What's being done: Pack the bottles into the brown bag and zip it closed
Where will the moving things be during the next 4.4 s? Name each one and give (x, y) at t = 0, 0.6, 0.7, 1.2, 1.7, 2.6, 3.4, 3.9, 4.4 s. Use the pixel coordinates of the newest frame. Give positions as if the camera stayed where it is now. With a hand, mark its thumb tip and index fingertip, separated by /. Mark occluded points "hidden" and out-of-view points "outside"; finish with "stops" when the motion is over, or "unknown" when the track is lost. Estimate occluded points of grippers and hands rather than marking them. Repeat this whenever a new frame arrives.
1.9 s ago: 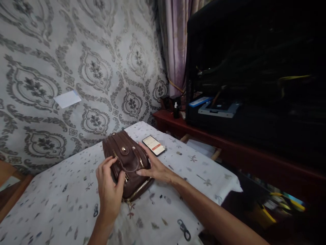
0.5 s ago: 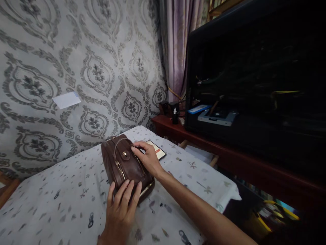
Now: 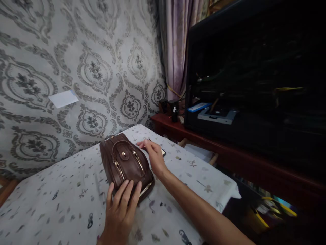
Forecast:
left hand: (133, 197)/(141, 184) (133, 199)/(141, 184) (133, 199)/(141, 184) (134, 197)/(141, 184) (133, 197)/(140, 185) (133, 198)/(140, 185) (133, 198)/(141, 184) (134, 198)/(142, 187) (117, 171)/(115, 160)
right hand: (145, 138)/(141, 149) (152, 136)/(154, 155) (152, 136)/(153, 155) (130, 148)/(133, 150) (133, 150)/(137, 151) (135, 150)/(135, 152) (134, 157)/(130, 154) (135, 159)/(130, 150) (136, 159)/(130, 150)

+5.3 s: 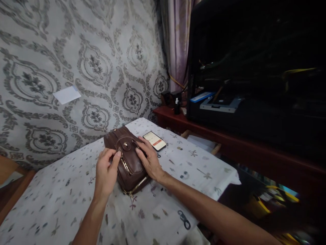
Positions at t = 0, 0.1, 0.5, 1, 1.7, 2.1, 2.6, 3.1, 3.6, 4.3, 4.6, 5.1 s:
left hand: (120, 150)/(120, 158) (121, 152)/(120, 160) (121, 155)/(121, 163) (124, 161)/(124, 162) (133, 179)/(135, 170) (131, 183)/(138, 170) (135, 183)/(141, 171) (137, 182)/(144, 169) (141, 180)/(146, 167) stops
right hand: (137, 149)/(132, 141) (137, 149)/(132, 141) (137, 149)/(132, 142) (138, 149)/(132, 141) (139, 149)/(132, 141) (138, 148)/(132, 141) (138, 147)/(132, 141) (138, 146)/(136, 146) (138, 146)/(136, 145) (136, 140)/(136, 142) (134, 140)/(135, 142) (140, 155)/(133, 142)

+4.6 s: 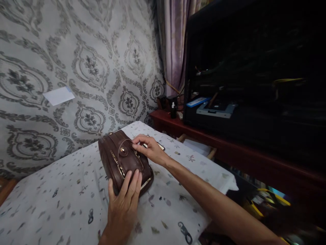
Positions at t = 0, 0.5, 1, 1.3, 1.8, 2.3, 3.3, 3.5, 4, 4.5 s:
right hand: (131, 145)/(132, 147) (137, 162)/(130, 147) (136, 163)/(129, 145) (141, 147)/(138, 144) (142, 144)/(142, 148) (134, 149)/(133, 148) (133, 154)/(133, 152) stops

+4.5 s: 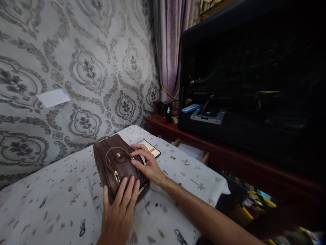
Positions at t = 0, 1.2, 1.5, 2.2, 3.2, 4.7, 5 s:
left hand: (135, 200)/(139, 183) (134, 199)/(139, 183) (134, 199)/(139, 183) (132, 199)/(139, 182) (133, 199)/(138, 182) (127, 202)/(135, 189) (118, 174)/(113, 165)
right hand: (131, 161)/(129, 158) (131, 161)/(129, 157) (132, 161)/(129, 157) (124, 160)/(130, 159) (131, 156)/(136, 162) (129, 176)/(129, 153) (127, 186)/(128, 152)

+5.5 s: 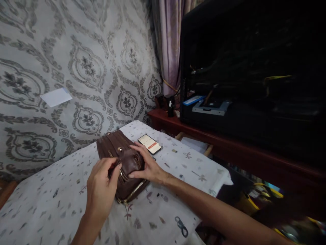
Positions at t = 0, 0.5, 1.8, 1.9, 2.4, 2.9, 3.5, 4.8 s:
left hand: (119, 162)/(119, 161) (118, 169)/(120, 168) (128, 194)/(137, 180) (128, 194)/(136, 179) (129, 197)/(135, 179) (131, 197)/(134, 179) (131, 198)/(138, 181) (119, 176)/(119, 170)
right hand: (129, 178)/(129, 146) (128, 173)/(129, 145) (137, 154)/(137, 158) (137, 154)/(139, 158) (137, 156)/(140, 160) (137, 158)/(143, 162) (137, 160)/(145, 164) (133, 171)/(137, 167)

